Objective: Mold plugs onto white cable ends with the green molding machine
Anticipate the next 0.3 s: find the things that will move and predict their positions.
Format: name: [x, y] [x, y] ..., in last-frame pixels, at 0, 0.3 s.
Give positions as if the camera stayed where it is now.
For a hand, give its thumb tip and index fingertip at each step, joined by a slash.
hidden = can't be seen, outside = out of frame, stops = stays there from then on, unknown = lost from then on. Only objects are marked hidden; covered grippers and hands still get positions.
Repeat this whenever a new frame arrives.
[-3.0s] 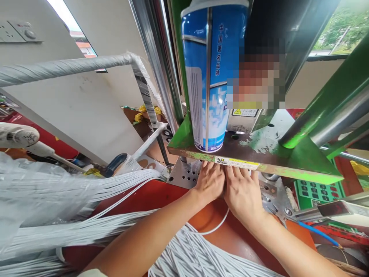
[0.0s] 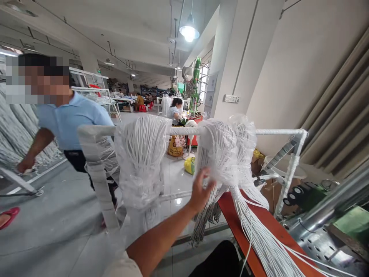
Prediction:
left hand: [216, 185]/[211, 171] [192, 132]/[191, 130]

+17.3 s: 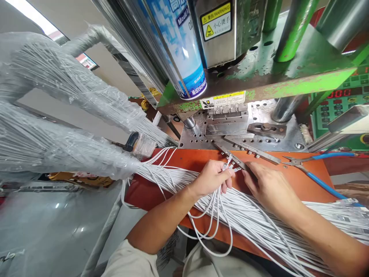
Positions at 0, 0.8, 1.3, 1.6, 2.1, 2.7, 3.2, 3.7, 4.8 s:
bunch of four white cables: [218, 192] [220, 191] [221, 189] [221, 191] [221, 192] [220, 195] [219, 194] [219, 193] [233, 169]
metal plug holder bar: [232, 157] [234, 159] [234, 159] [234, 156] [234, 156] [234, 161] [231, 160] [230, 161] [247, 134]
left hand: [238, 172]/[233, 178] [238, 167]/[232, 176] [238, 165]/[232, 173] [223, 154]/[223, 163] [228, 162]/[224, 169] [225, 156]/[221, 165] [221, 158]/[219, 165] [220, 156]/[219, 167] [242, 199]/[233, 195]
right hand: [245, 172]/[249, 178] [248, 171]/[250, 177] [248, 171]/[248, 174] [250, 168]/[250, 172] [248, 170]/[247, 172] [247, 171]/[245, 172] [246, 173]/[246, 175] [246, 173]/[244, 172] [265, 143]/[261, 142]

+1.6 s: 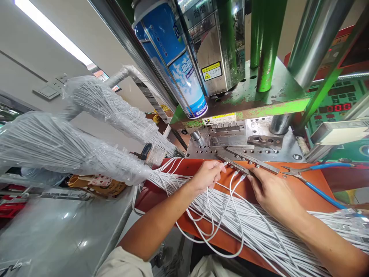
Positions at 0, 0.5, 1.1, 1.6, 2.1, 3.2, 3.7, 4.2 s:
bunch of four white cables: [222, 196] [222, 198] [221, 200] [221, 200] [221, 199] [232, 176] [223, 141] [223, 146]
metal plug holder bar: [235, 165] [234, 165] [235, 170] [233, 169] [232, 169] [245, 145] hidden hidden
left hand: [224, 162]/[225, 171] [229, 170]/[226, 177] [227, 165]/[223, 173] [223, 167]/[221, 173] [221, 164]/[222, 175] [241, 204]/[234, 201] [234, 146]/[230, 154] [224, 139]/[227, 133]
right hand: [250, 176]/[251, 180] [248, 178]/[248, 181] [247, 179]/[246, 180] [247, 181]/[247, 183] [246, 181]/[246, 181] [259, 153]/[258, 152] [234, 114]/[236, 114] unknown

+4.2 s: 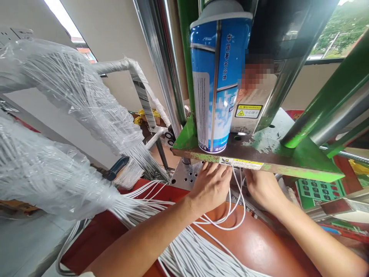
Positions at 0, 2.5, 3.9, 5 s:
bunch of four white cables: [234, 192] [200, 188] stops
bunch of four white cables: hidden hidden outside [245, 245]
left hand: [228, 178]/[231, 171] outside/[227, 263] unknown

